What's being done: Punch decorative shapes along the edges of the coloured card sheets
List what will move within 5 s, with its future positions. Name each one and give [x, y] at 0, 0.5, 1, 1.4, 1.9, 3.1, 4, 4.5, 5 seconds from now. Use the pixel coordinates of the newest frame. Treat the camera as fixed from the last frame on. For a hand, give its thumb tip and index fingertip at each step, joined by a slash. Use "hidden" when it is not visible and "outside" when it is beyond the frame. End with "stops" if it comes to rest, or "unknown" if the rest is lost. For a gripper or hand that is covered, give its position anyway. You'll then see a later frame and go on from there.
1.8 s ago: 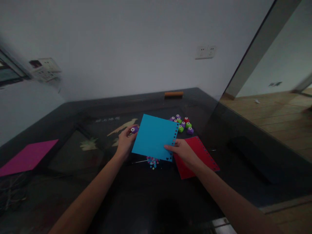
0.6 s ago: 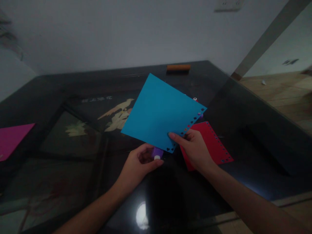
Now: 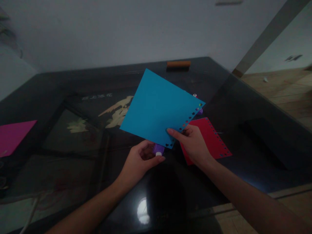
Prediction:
blue card sheet: [159, 109] [156, 109] [156, 112] [156, 115] [156, 115] [154, 114] stops
left hand: [165, 158]/[160, 147] [165, 155]/[161, 146] [162, 148]/[161, 145] stops
right hand: [167, 130]/[166, 128] [165, 133]/[165, 135] [163, 135]/[164, 136] [161, 137]/[163, 138] [160, 138]/[163, 139] [159, 138]/[161, 139] stops

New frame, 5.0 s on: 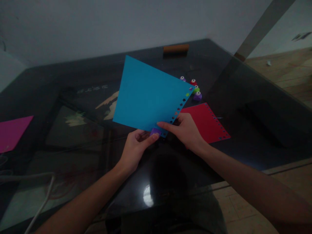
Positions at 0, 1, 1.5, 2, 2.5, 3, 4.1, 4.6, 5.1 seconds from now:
blue card sheet: [150, 97] [150, 96] [152, 96] [155, 92] [160, 87] [160, 85] [161, 86] [163, 88] [157, 94]
purple craft punch: [156, 133] [154, 132] [156, 132] [155, 133] [150, 134] [148, 133] [146, 128] [146, 125] [146, 125]
left hand: [159, 135]/[158, 129] [159, 133]/[158, 131] [159, 134]/[156, 130] [159, 138]/[157, 131] [149, 138]/[155, 127] [145, 136]/[154, 126] [151, 132]/[149, 123] [150, 126]/[150, 119] [151, 126]/[150, 124]
right hand: [157, 123]/[158, 123] [157, 123]/[158, 124] [158, 123]/[159, 124] [159, 121]/[162, 124] [162, 118]/[164, 119] [162, 117]/[164, 118] [164, 115]/[165, 116] [167, 112]/[167, 116] [164, 114]/[164, 116]

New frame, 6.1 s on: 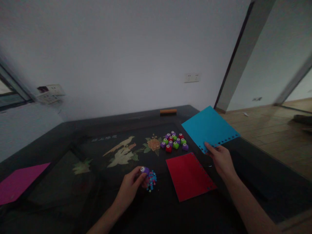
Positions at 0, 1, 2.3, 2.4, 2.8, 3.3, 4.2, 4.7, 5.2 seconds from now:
purple craft punch: [145, 172] [162, 136] hidden hidden [162, 138] [163, 138] hidden hidden hidden
left hand: [147, 172]/[147, 176] [163, 136]/[162, 135] unknown

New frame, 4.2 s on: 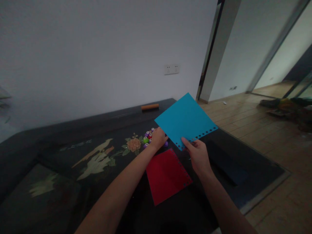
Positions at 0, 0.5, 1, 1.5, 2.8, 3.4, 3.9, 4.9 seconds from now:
blue card sheet: [186, 121] [187, 121] [186, 121] [186, 121] [168, 131] [155, 155] [169, 162] [168, 170]
right hand: [181, 138]/[182, 140] [181, 138]/[183, 140] [181, 139]/[183, 141] [180, 139]/[182, 142] [172, 147]/[171, 147] [167, 152]/[167, 152] [178, 158]/[180, 155] [176, 165]/[177, 161]

